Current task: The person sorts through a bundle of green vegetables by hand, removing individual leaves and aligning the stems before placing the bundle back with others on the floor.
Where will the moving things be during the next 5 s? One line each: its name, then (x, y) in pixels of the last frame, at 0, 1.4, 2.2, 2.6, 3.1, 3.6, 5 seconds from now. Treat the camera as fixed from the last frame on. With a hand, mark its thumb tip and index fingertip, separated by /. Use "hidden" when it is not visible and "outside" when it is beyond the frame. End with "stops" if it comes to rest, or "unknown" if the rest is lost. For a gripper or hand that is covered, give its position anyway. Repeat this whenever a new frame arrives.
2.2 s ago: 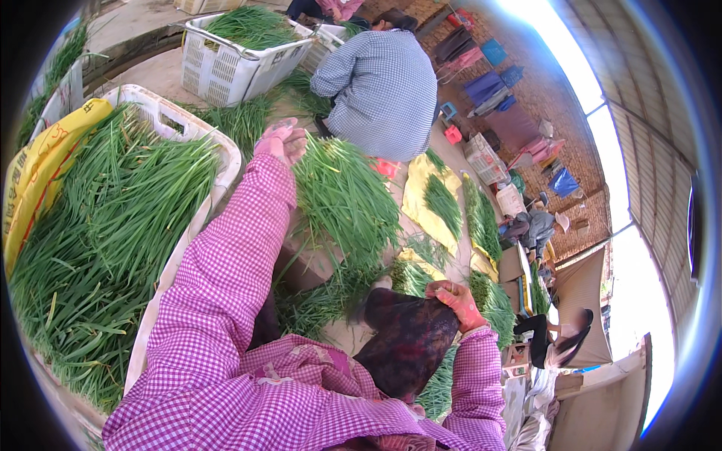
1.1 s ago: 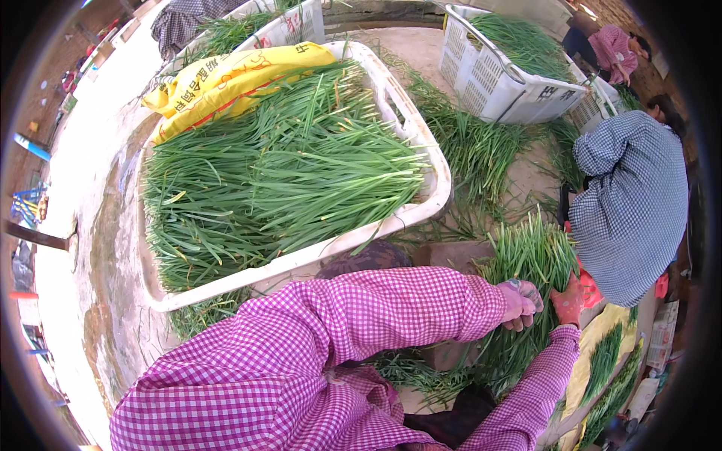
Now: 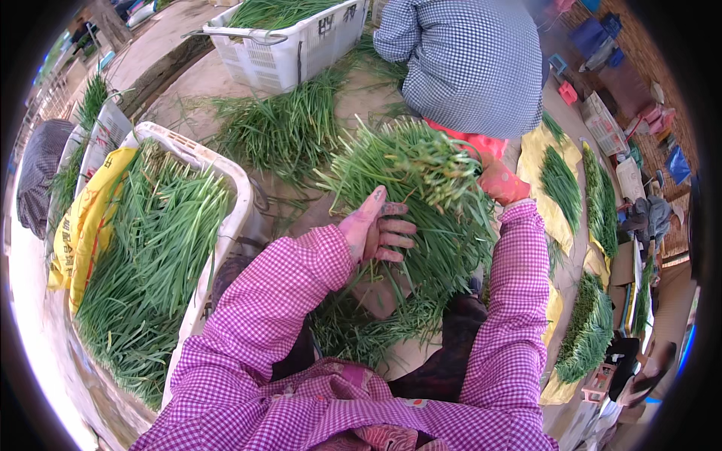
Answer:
bundle of green chives: (438, 169) (420, 206) (354, 204) (334, 181) (337, 219) (335, 203) (356, 238)
left hand: (383, 188)/(409, 210) (406, 249)/(409, 210) (359, 189)/(378, 175) (280, 125)/(288, 112) (313, 202)/(332, 193) (301, 147)/(308, 135) (336, 169)/(344, 185)
right hand: (462, 187)/(452, 155) (425, 225)/(435, 211) (374, 279)/(404, 225) (398, 356)/(407, 343) (451, 286)/(414, 273) (463, 315)/(477, 302) (438, 319)/(457, 292)

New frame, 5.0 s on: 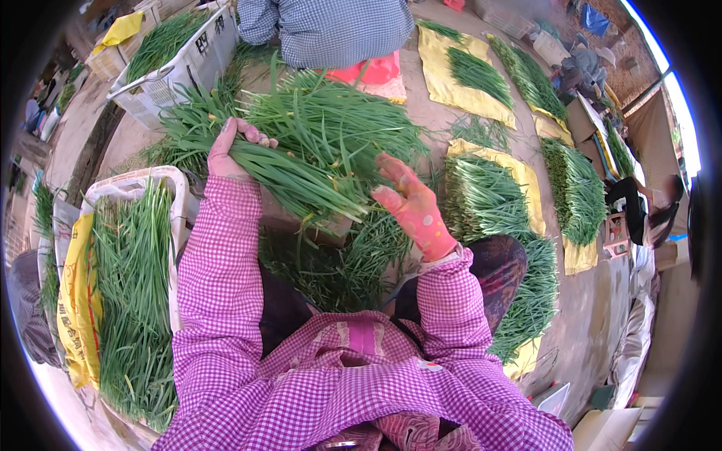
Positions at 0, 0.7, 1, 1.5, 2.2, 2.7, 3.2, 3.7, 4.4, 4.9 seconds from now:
bundle of green chives: (269, 163) (245, 158) (247, 160) (237, 169) (287, 186) (277, 196) (269, 176) (289, 192) (283, 192) (288, 184)
left hand: (228, 118)/(239, 126) (181, 123)/(191, 126) (185, 120)/(196, 124) (187, 119)/(199, 120) (282, 149)/(297, 158) (239, 140)/(255, 141) (217, 128)/(224, 118) (268, 136)/(280, 129) (248, 133)/(259, 120) (273, 136)/(283, 143)
right hand: (375, 192)/(381, 165) (374, 237)/(375, 233) (355, 230)/(352, 219) (419, 196)/(420, 187) (361, 208)/(362, 200) (348, 206)/(342, 182) (435, 166)/(427, 170) (358, 197)/(360, 176) (342, 217)/(335, 200) (420, 172)/(412, 172)

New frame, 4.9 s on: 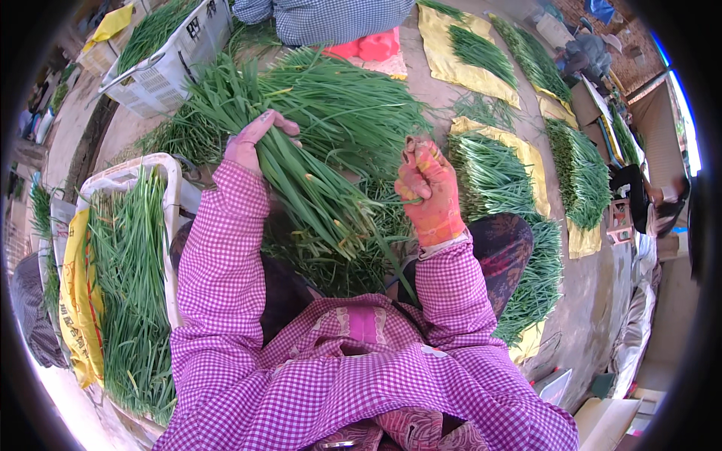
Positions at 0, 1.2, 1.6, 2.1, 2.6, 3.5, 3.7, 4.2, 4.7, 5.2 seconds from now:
bundle of green chives: (284, 163) (236, 130) (261, 130) (233, 136) (251, 142) (269, 161) (255, 155) (292, 158) (250, 155) (257, 144)
left hand: (268, 113)/(279, 120) (168, 134)/(177, 132) (192, 119)/(205, 118) (170, 127)/(177, 125) (182, 130)/(189, 121) (207, 116)/(216, 107) (187, 122)/(191, 116) (278, 127)/(291, 116) (181, 118)/(187, 110) (206, 111)/(210, 103)
right hand: (425, 149)/(416, 148) (353, 191)/(348, 198) (312, 150)/(302, 144) (372, 200)/(367, 192) (400, 207)/(391, 189) (356, 185)/(354, 171) (395, 177)/(393, 164) (322, 205)/(330, 160) (364, 179)/(353, 185) (336, 175)/(324, 165)

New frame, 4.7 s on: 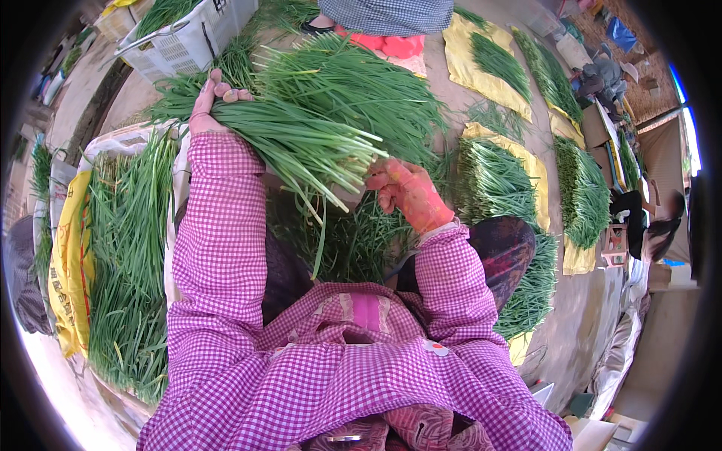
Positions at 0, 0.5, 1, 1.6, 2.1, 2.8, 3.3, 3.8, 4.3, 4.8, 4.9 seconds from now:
bundle of green chives: (273, 129) (283, 118) (248, 119) (260, 121) (253, 122) (260, 129) (254, 125) (261, 128) (263, 130) (279, 139) (276, 136)
left hand: (207, 82)/(215, 75) (237, 78)/(241, 71) (175, 99)/(184, 94) (195, 94)/(203, 90) (183, 103)/(193, 100) (190, 98)/(200, 96) (178, 101)/(188, 98) (189, 105)/(199, 100) (205, 101)/(212, 102) (214, 97)/(222, 97) (208, 98)/(217, 100)
right hand: (385, 167)/(372, 172) (360, 159)/(348, 148) (416, 199)/(400, 196) (323, 177)/(312, 177) (384, 196)/(383, 178) (390, 190)/(385, 182) (405, 221)/(402, 203) (389, 253)/(373, 245) (331, 155)/(331, 135) (385, 135)/(370, 126) (414, 131)/(396, 124)

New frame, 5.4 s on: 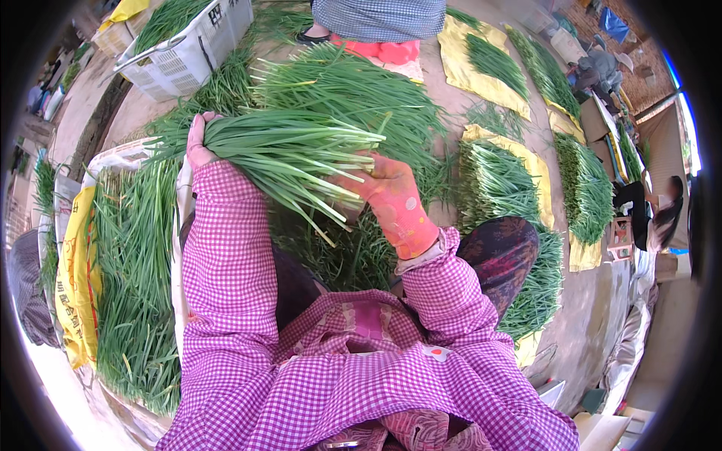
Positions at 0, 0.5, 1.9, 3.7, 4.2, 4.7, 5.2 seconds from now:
bundle of green chives: (269, 144) (265, 145) (276, 147) (258, 152) (250, 154) (244, 150) (250, 139)
left hand: (198, 116)/(207, 114) (194, 118)/(203, 116) (210, 117)/(218, 118) (197, 120)/(207, 119) (188, 121)/(198, 118) (185, 125)/(198, 119) (183, 127)/(197, 123)
right hand: (342, 177)/(335, 162) (420, 149)/(404, 142) (354, 164)/(347, 152) (369, 175)/(362, 145) (435, 146)/(433, 140) (424, 148)/(414, 149) (327, 230)/(304, 202)

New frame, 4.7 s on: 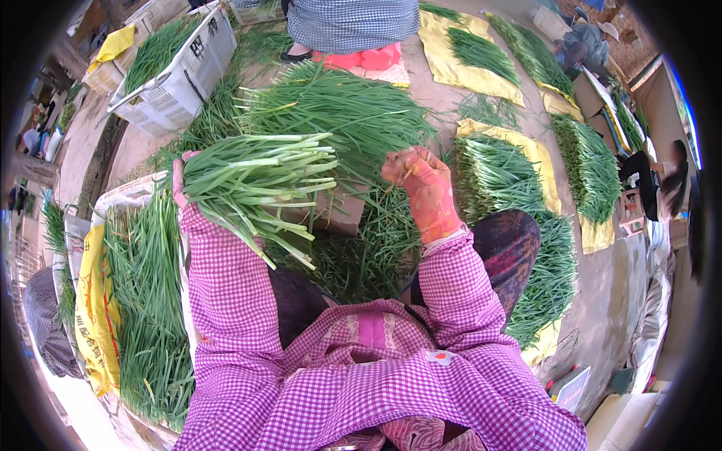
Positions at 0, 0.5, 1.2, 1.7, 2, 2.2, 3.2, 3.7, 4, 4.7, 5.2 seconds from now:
bundle of green chives: (237, 178) (240, 168) (251, 169) (255, 168) (255, 175) (282, 166) (459, 120) (467, 135) (471, 140) (448, 149) (460, 151)
left hand: (178, 161)/(189, 155) (176, 164)/(188, 158) (183, 160)/(191, 160) (187, 157)/(194, 156) (185, 155)/(196, 152) (268, 146)/(282, 142) (304, 148)/(306, 136) (402, 193)/(395, 182) (397, 180)/(392, 168) (386, 163)/(384, 160) (375, 151)/(373, 154)
right hand: (406, 154)/(397, 156) (315, 249)/(294, 224) (354, 169)/(347, 154) (409, 164)/(388, 148) (400, 174)/(411, 137) (320, 234)/(334, 140) (475, 95)/(461, 73) (471, 124)/(469, 99) (476, 128)/(477, 103) (456, 133)/(435, 115) (472, 125)/(454, 108)

